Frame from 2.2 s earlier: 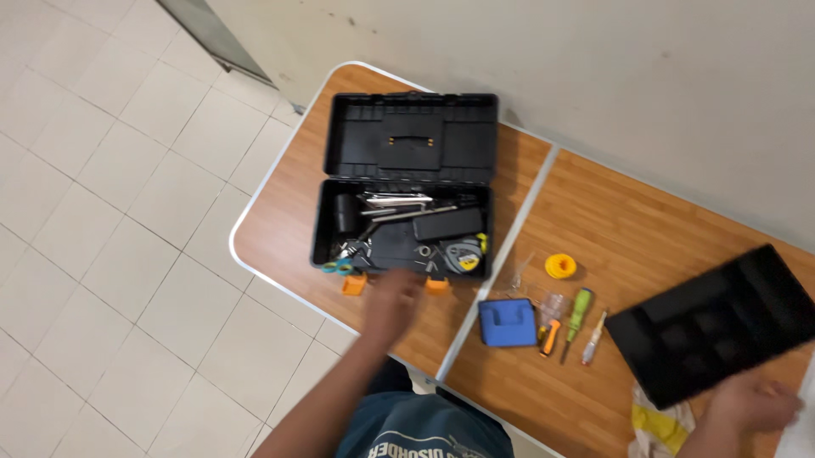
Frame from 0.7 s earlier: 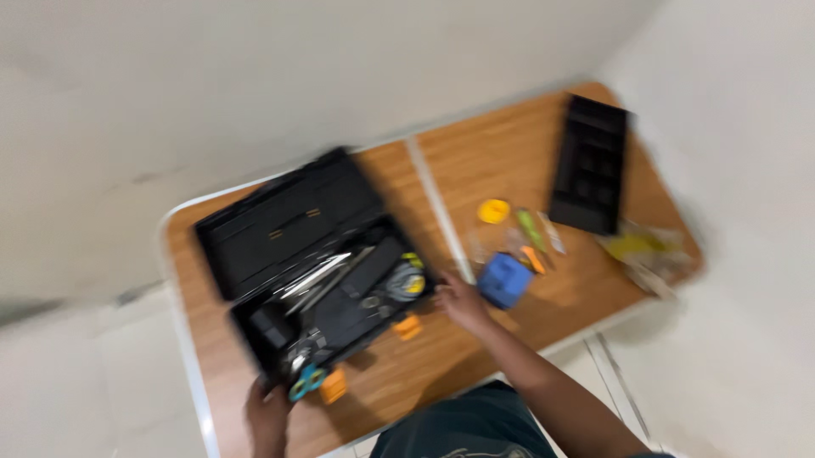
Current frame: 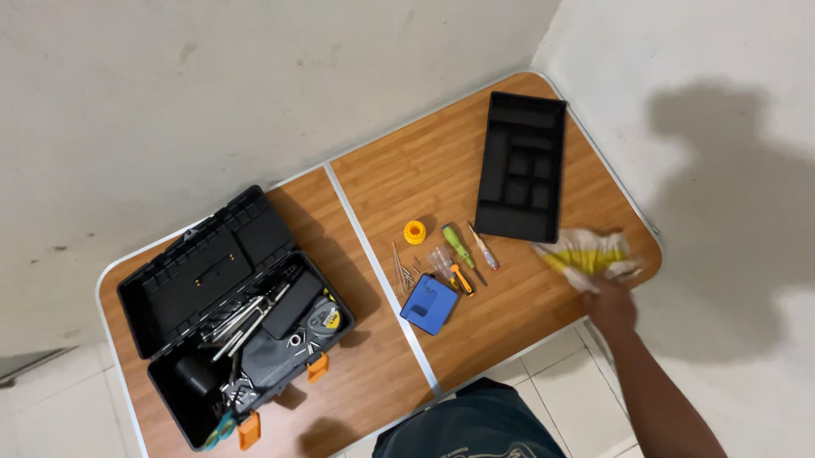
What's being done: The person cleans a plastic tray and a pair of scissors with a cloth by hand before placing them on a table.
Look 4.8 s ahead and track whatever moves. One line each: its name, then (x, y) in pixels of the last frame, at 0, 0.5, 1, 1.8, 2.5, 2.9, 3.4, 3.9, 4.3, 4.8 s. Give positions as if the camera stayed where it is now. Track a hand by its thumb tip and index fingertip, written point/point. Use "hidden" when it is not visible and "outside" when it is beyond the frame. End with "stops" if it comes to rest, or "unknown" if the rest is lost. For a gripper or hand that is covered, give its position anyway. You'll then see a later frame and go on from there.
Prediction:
beige and yellow cloth: (586, 260) (514, 352) (494, 314) (475, 354) (513, 326) (463, 329) (455, 331) (507, 315) (495, 300) (399, 388)
blue and black hole punch: (429, 304) (429, 304) (429, 304) (429, 304) (429, 304) (427, 315) (421, 314) (424, 347) (436, 379) (356, 393)
left hand: (320, 370)/(303, 358) (508, 326)/(503, 301) (522, 398)/(529, 391) (462, 419)/(419, 378) (436, 373)/(435, 376) (429, 324)/(417, 341) (418, 324)/(410, 339) (409, 355)/(416, 346) (412, 391)/(385, 395) (350, 450)/(302, 420)
right hand: (586, 291)/(596, 277) (512, 324)/(494, 309) (497, 291)/(495, 278) (467, 336)/(463, 315) (501, 301)/(497, 304) (457, 317)/(459, 306) (449, 320)/(449, 307) (513, 279)/(492, 291) (517, 274)/(480, 275) (382, 409)/(368, 389)

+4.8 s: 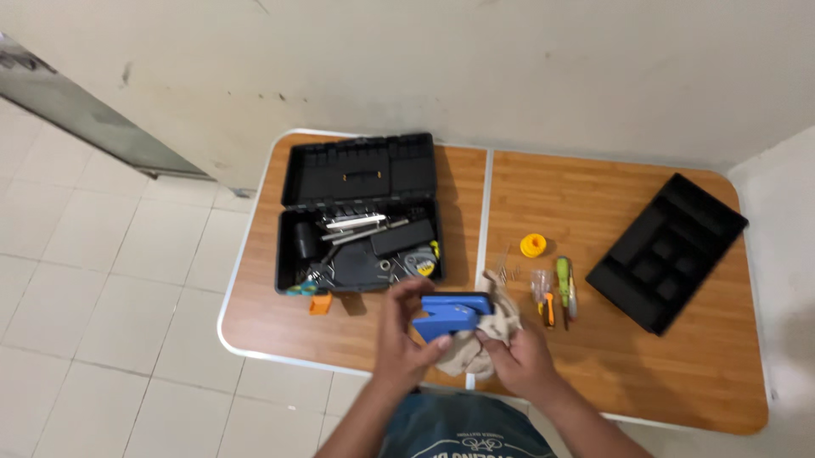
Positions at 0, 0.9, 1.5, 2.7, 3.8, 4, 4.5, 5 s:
beige and yellow cloth: (486, 333) (457, 294) (458, 286) (479, 302) (433, 321) (446, 321) (430, 335) (491, 312)
blue and black hole punch: (451, 316) (398, 303) (393, 307) (391, 290) (406, 308) stops
left hand: (454, 339)/(426, 297) (409, 326)/(396, 288) (413, 312)/(395, 286) (354, 264)/(387, 261) (391, 265)/(411, 283) (392, 265)/(403, 276) (399, 270)/(417, 289) (375, 267)/(412, 279)
right hand: (476, 335)/(472, 313) (447, 319)/(458, 296) (456, 286)/(451, 276) (481, 294)/(479, 279) (421, 354)/(411, 320) (437, 349)/(422, 325) (438, 351)/(426, 344) (469, 344)/(469, 320)

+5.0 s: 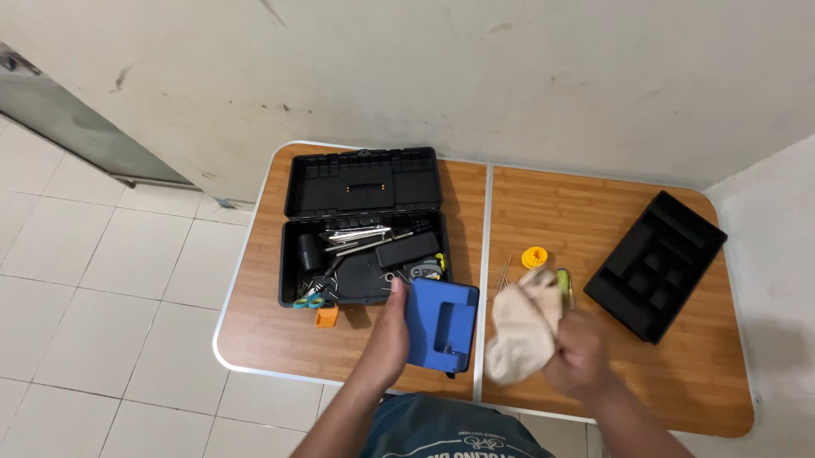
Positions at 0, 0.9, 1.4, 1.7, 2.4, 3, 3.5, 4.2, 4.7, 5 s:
beige and yellow cloth: (523, 326) (475, 317) (500, 323) (516, 334) (529, 303) (482, 337) (489, 339) (606, 281) (452, 274) (459, 246)
blue and black hole punch: (439, 326) (437, 315) (463, 333) (471, 365) (471, 353) (457, 385) (462, 373) (437, 313) (408, 317) (392, 319)
left hand: (400, 282)/(432, 294) (419, 290)/(454, 291) (465, 339)/(462, 279) (463, 348)/(478, 299) (454, 359)/(476, 296) (443, 355)/(481, 331) (426, 304)/(475, 328) (361, 281)/(461, 275) (363, 292)/(427, 275) (349, 289)/(412, 274)
right hand: (504, 358)/(502, 335) (448, 355)/(451, 289) (477, 345)/(485, 284) (482, 344)/(491, 287) (489, 306)/(492, 271) (478, 372)/(460, 329) (479, 382)/(465, 344) (608, 280)/(605, 255) (433, 301)/(445, 238) (426, 312)/(397, 266)

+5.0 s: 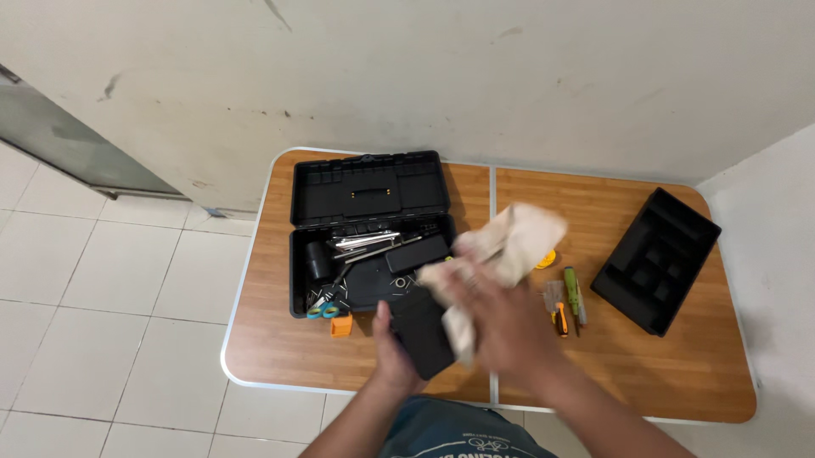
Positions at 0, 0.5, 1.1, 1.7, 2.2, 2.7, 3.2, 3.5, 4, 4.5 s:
beige and yellow cloth: (499, 257) (516, 354) (422, 325) (405, 326) (348, 395) (319, 416) (334, 423) (373, 425) (446, 259) (470, 311)
blue and black hole punch: (424, 331) (419, 322) (382, 284) (367, 278) (323, 277) (328, 296) (348, 303) (350, 289) (374, 308) hidden
left hand: (379, 301)/(440, 285) (339, 285)/(432, 278) (323, 304)/(362, 236) (312, 289)/(338, 236) (299, 324)/(274, 229) (273, 339)/(272, 241) (289, 333)/(311, 240) (285, 310)/(323, 232) (350, 286)/(419, 271) (407, 305)/(466, 287)
right hand: (465, 324)/(439, 279) (502, 380)/(504, 348) (353, 342)/(392, 360) (342, 353)/(381, 362) (349, 346)/(352, 351) (327, 390)/(346, 395) (316, 395)/(355, 388) (365, 387)/(391, 387) (423, 313)/(424, 252) (470, 340)/(471, 276)

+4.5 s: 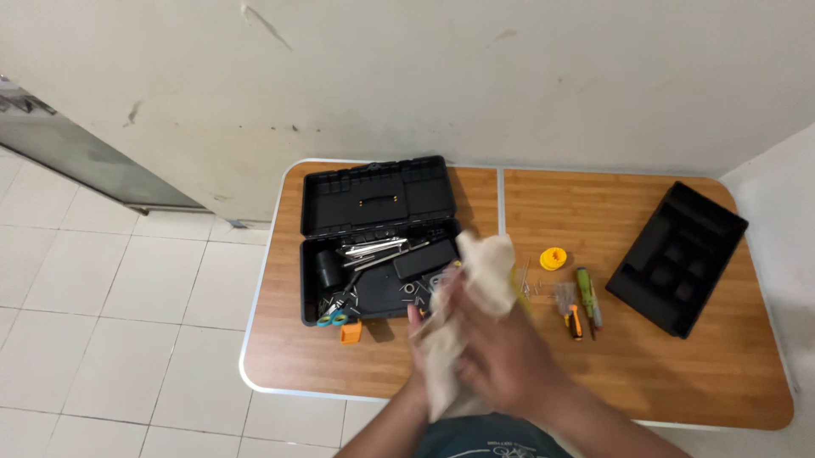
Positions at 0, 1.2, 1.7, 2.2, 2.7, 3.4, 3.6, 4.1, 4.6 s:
beige and yellow cloth: (463, 312) (590, 344) (595, 287) (510, 307) (496, 290) (499, 313) (551, 321) (560, 323) (593, 320)
blue and black hole punch: hidden (554, 391) (507, 327) (452, 335) (452, 346) (477, 331) (523, 310) (513, 306) (466, 297)
left hand: (408, 307)/(468, 286) (552, 348)/(560, 360) (457, 325)/(499, 298) (440, 320)/(479, 304) (438, 315)/(475, 299) (434, 293)/(488, 302) (474, 314)/(501, 330) (498, 333)/(492, 311) (458, 329)/(435, 301)
right hand: (465, 340)/(462, 276) (597, 364)/(557, 299) (606, 312)/(614, 275) (501, 366)/(484, 312) (487, 360)/(476, 305) (479, 373)/(488, 295) (517, 333)/(531, 304) (528, 320)/(530, 299) (609, 308)/(599, 272)

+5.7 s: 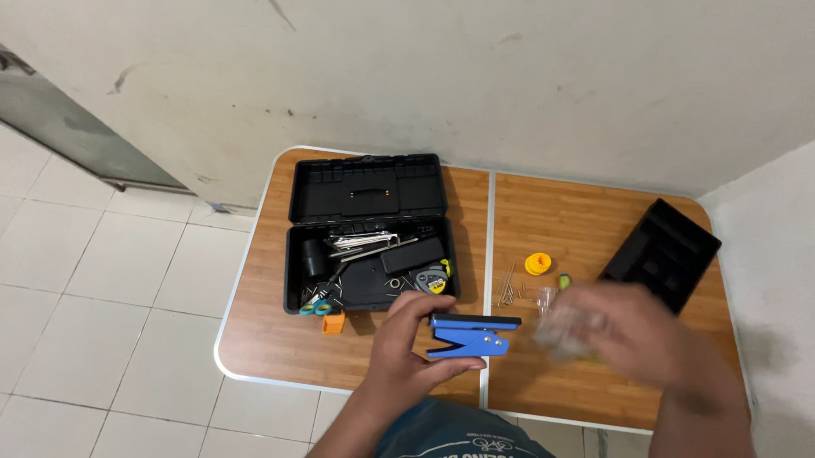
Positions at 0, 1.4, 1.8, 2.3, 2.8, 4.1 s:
beige and yellow cloth: (564, 331) (510, 368) (510, 350) (506, 348) (521, 315) (525, 314)
blue and black hole punch: (471, 336) (471, 344) (467, 346) (468, 348) (473, 369) (445, 324)
left hand: (481, 367)/(451, 299) (496, 360)/(473, 298) (490, 358)/(467, 296) (488, 357)/(467, 300) (491, 366)/(472, 306) (444, 305)/(421, 284)
right hand: (574, 322)/(563, 306) (509, 286)/(511, 303) (510, 317)/(517, 324) (508, 305)/(518, 314) (510, 261)/(513, 267) (542, 300)/(533, 288)

